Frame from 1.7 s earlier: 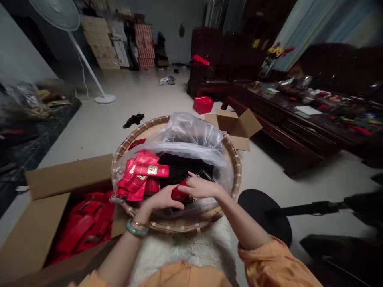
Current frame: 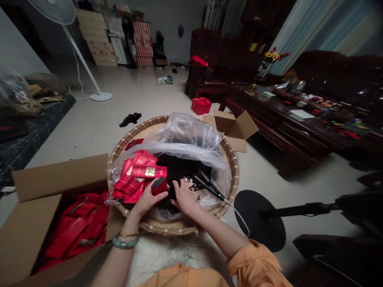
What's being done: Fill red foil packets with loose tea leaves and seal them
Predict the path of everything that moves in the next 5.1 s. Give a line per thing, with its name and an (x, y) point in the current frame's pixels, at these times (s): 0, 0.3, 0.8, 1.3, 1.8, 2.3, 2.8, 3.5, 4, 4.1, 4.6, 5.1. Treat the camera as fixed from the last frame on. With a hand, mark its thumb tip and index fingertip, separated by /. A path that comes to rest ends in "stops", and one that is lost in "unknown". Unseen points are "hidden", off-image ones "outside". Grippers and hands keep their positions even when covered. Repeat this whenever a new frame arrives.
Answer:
red foil packet: (159, 187) (159, 187) (159, 186) (167, 188) (166, 189) (166, 192) (181, 186) (188, 186) stops
handful of dark tea leaves: hidden hidden (186, 183) (189, 179) (191, 179) (192, 179) (197, 168) (192, 167) stops
left hand: (168, 192)/(166, 185) (168, 192)/(166, 184) (169, 190)/(167, 183) (176, 196)/(171, 182) (173, 195)/(168, 180) (160, 192)/(164, 183) (177, 185)/(180, 184) (187, 184)/(187, 186) (188, 182)/(190, 182) stops
right hand: (173, 200)/(172, 182) (179, 194)/(175, 184) (186, 183)/(185, 175) (192, 172)/(189, 171) (192, 174)/(191, 170) (195, 173)/(194, 172) (199, 162)/(198, 160) (191, 157)/(190, 158) (193, 157)/(193, 159) (192, 156)/(192, 159) (193, 155)/(191, 160) (196, 156)/(190, 163)

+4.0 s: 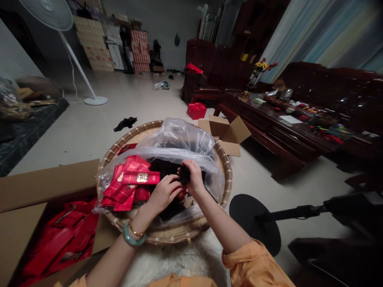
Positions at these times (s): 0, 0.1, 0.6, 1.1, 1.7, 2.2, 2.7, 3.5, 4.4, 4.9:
left hand: (180, 188)/(183, 188) (180, 188)/(183, 187) (180, 187)/(183, 187) (180, 187)/(183, 186) (181, 188)/(183, 187) (177, 189)/(180, 187) (175, 190)/(178, 188) (177, 198)/(180, 198) (175, 200)/(176, 196) (178, 207)/(180, 198)
right hand: (185, 162)/(185, 164) (184, 161)/(185, 164) (185, 160)/(183, 165) (188, 161)/(182, 168) (190, 162)/(180, 169) (186, 176)/(176, 178) (180, 191)/(176, 189) (179, 194)/(179, 197) (184, 189)/(188, 195) (185, 189)/(186, 189)

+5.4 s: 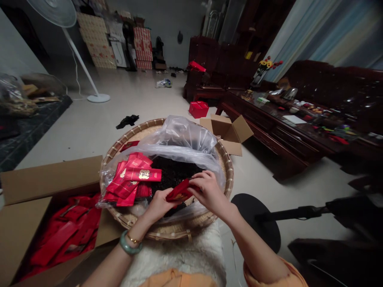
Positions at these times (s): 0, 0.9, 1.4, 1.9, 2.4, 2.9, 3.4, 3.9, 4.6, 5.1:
red foil packet: (180, 192) (181, 198) (176, 200) (175, 204) (174, 201) (177, 205) (176, 208) (175, 206) (173, 207) (171, 203)
black corded heat sealer: hidden hidden hidden hidden (196, 184) (187, 183) (184, 182) (185, 183) (183, 183) (186, 176)
left hand: (180, 202)/(180, 196) (185, 207)/(185, 194) (177, 184)/(179, 185) (184, 190)/(181, 188) (182, 189)/(182, 187) (186, 195)/(186, 190) (181, 186)/(183, 184) (176, 177)/(181, 180) (174, 177)/(179, 179) (172, 179)/(184, 194)
right hand: (188, 189)/(187, 187) (187, 190)/(188, 191) (181, 183)/(182, 181) (178, 184)/(180, 186) (199, 190)/(201, 179) (189, 193)/(186, 180) (186, 190)/(182, 183) (184, 188)/(181, 183) (178, 182)/(182, 185) (185, 173)/(187, 181)

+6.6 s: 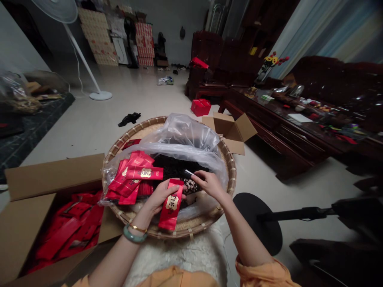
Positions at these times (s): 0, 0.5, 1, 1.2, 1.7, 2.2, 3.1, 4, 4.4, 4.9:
red foil packet: (172, 204) (175, 201) (181, 202) (179, 197) (161, 140) (144, 142) stops
red foil packet: (145, 173) (145, 173) (145, 173) (145, 173) (145, 173) (151, 174) (173, 184) (180, 188) (178, 191) (170, 190)
black corded heat sealer: (194, 176) (200, 179) (208, 189) stops
left hand: (183, 186)/(182, 182) (179, 177)/(179, 184) (173, 178)/(178, 191) (186, 197)/(187, 192) (168, 150)/(158, 137) (151, 176)/(152, 171) (173, 186)/(173, 182) (172, 187)/(175, 196) (171, 189)/(172, 199) (168, 183)/(169, 176)
right hand: (192, 177)/(191, 177) (195, 180)/(198, 177) (181, 178)/(181, 183) (186, 174)/(185, 177) (190, 174)/(187, 173) (185, 179)/(182, 180) (182, 176)/(182, 179) (179, 195)/(179, 193) (177, 199)/(172, 199) (177, 191)/(169, 195)

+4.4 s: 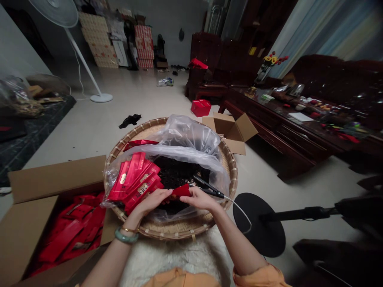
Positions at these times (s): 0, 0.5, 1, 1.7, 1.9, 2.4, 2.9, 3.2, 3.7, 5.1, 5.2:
red foil packet: (180, 191) (172, 191) (178, 189) (168, 180) (162, 180) (161, 183) (157, 187) (157, 190) (167, 187) (158, 186) (158, 187)
left hand: (173, 190)/(173, 200) (169, 184)/(170, 177) (174, 196)/(179, 181) (167, 185)/(165, 171) (167, 182)/(157, 169) (160, 182)/(157, 172) (156, 182)/(157, 172) (154, 182)/(155, 178) (163, 181)/(164, 181) (155, 178)/(155, 179) (155, 178)/(156, 179)
right hand: (179, 200)/(174, 200) (179, 192)/(171, 196) (182, 184)/(174, 190) (179, 194)/(178, 181) (172, 199)/(178, 176) (167, 201)/(169, 179) (172, 194)/(169, 181) (180, 180)/(179, 170) (189, 169)/(185, 168) (173, 192)/(170, 184) (174, 189)/(173, 183)

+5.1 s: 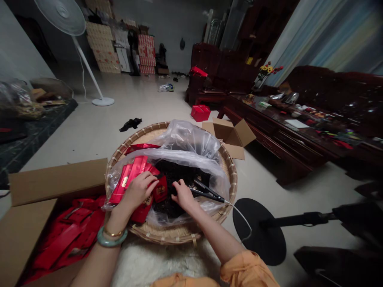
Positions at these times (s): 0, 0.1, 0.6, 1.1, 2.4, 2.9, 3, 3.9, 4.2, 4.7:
red foil packet: (160, 189) (161, 189) (165, 189) (170, 189) (180, 188) (180, 189) (180, 189) (179, 190) (179, 189) (181, 187)
handful of dark tea leaves: hidden hidden (188, 181) (193, 177) (185, 174) (181, 176) (181, 176) hidden hidden hidden
left hand: (158, 181)/(158, 182) (158, 181)/(158, 182) (163, 183)/(164, 183) (165, 184)/(166, 184) (179, 187)/(182, 188) (180, 186)/(182, 187) (179, 186)/(181, 187) (176, 186)/(179, 186) stops
right hand: (174, 196)/(172, 188) (175, 193)/(174, 186) (195, 171)/(189, 171) (195, 170)/(193, 168) (194, 164)/(183, 165) (189, 170)/(175, 171) (190, 171)/(175, 170) (183, 178)/(177, 165) (182, 184)/(176, 181) (179, 191)/(176, 170)

